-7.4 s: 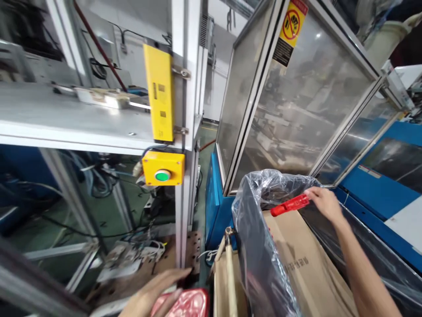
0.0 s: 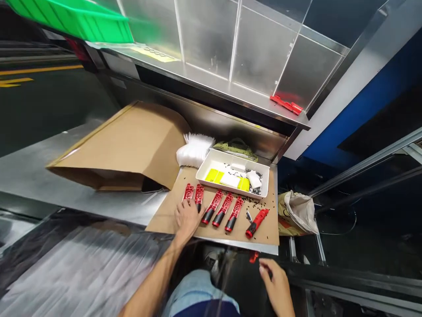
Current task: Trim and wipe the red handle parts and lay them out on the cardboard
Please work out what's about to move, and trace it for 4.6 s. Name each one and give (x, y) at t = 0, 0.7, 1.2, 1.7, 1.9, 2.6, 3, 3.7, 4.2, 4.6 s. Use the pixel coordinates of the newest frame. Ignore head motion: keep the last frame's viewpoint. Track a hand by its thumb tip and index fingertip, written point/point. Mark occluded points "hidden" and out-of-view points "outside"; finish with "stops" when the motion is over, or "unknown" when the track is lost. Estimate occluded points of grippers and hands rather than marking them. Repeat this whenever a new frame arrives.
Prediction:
red and black handle part: (199, 195) (197, 198) (192, 209) (243, 213) (246, 221) (250, 215) (248, 217) (250, 214) (249, 212) (250, 208)
white wiping pad: (254, 180) (250, 176) (263, 186) (248, 208) (262, 202) (273, 202) (263, 205) (267, 202) (269, 199) (249, 211)
left hand: (202, 206)/(193, 203) (195, 207)/(192, 206) (188, 207)/(196, 210) (248, 230)/(247, 209) (244, 237)/(245, 208) (247, 231)/(253, 207) (247, 231)/(252, 210) (250, 216)/(258, 213) (245, 201)/(250, 220) (243, 197)/(253, 218)
right hand: (261, 268)/(256, 265) (247, 181)/(252, 177) (264, 186)/(261, 178) (253, 214)/(249, 199) (261, 214)/(257, 201) (263, 215)/(263, 203) (262, 214)/(258, 205) (261, 216)/(257, 209) (263, 214)/(258, 203) (256, 215)/(250, 205)

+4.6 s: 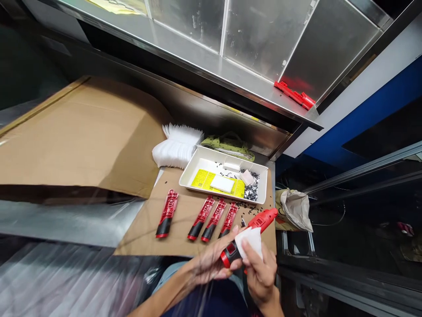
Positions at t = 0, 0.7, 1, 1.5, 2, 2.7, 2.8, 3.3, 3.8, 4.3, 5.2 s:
red and black handle part: (251, 234) (247, 236) (246, 238) (244, 240) (246, 240) (244, 243) (243, 244) (212, 231) (171, 225) stops
red and black handle part: (167, 214) (167, 214) (167, 214) (167, 214) (167, 214) (167, 214) (167, 214) (167, 214) (167, 214) (157, 219) (229, 249)
white wiping pad: (249, 242) (265, 222) (276, 217) (275, 222) (275, 210) (270, 213) (279, 204) (266, 206) (255, 226) (249, 223) (246, 238)
left hand: (242, 223)/(253, 247) (242, 223)/(250, 247) (241, 229)/(247, 248) (241, 227)/(254, 238) (241, 233)/(247, 222) unknown
right hand: (258, 244)/(250, 231) (262, 234)/(255, 222) (271, 229)/(267, 216) (272, 228)/(267, 216) (271, 223)/(265, 212) (271, 221)/(267, 208) (276, 215)/(272, 204) (261, 214)/(263, 198) (261, 226)/(254, 211) (250, 236)/(250, 217) (250, 246)/(242, 232)

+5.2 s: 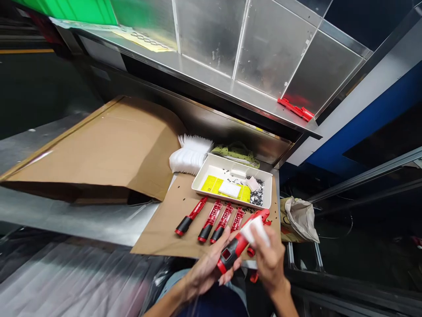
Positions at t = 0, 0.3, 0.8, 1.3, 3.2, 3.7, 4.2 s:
red and black handle part: (240, 242) (241, 242) (241, 239) (241, 238) (254, 238) (240, 238) (246, 241)
white wiping pad: (255, 232) (265, 220) (268, 225) (258, 230) (272, 217) (269, 219) (284, 205)
left hand: (237, 225)/(248, 249) (233, 223)/(251, 236) (237, 223)/(245, 245) (238, 226)/(234, 250) (247, 245)/(251, 233) (237, 227)/(247, 232) (235, 235)/(243, 228)
right hand: (258, 240)/(252, 225) (258, 238)/(254, 223) (264, 241)/(257, 229) (263, 238)/(255, 226) (277, 225)/(271, 212) (268, 231)/(266, 214) (281, 217)/(279, 203)

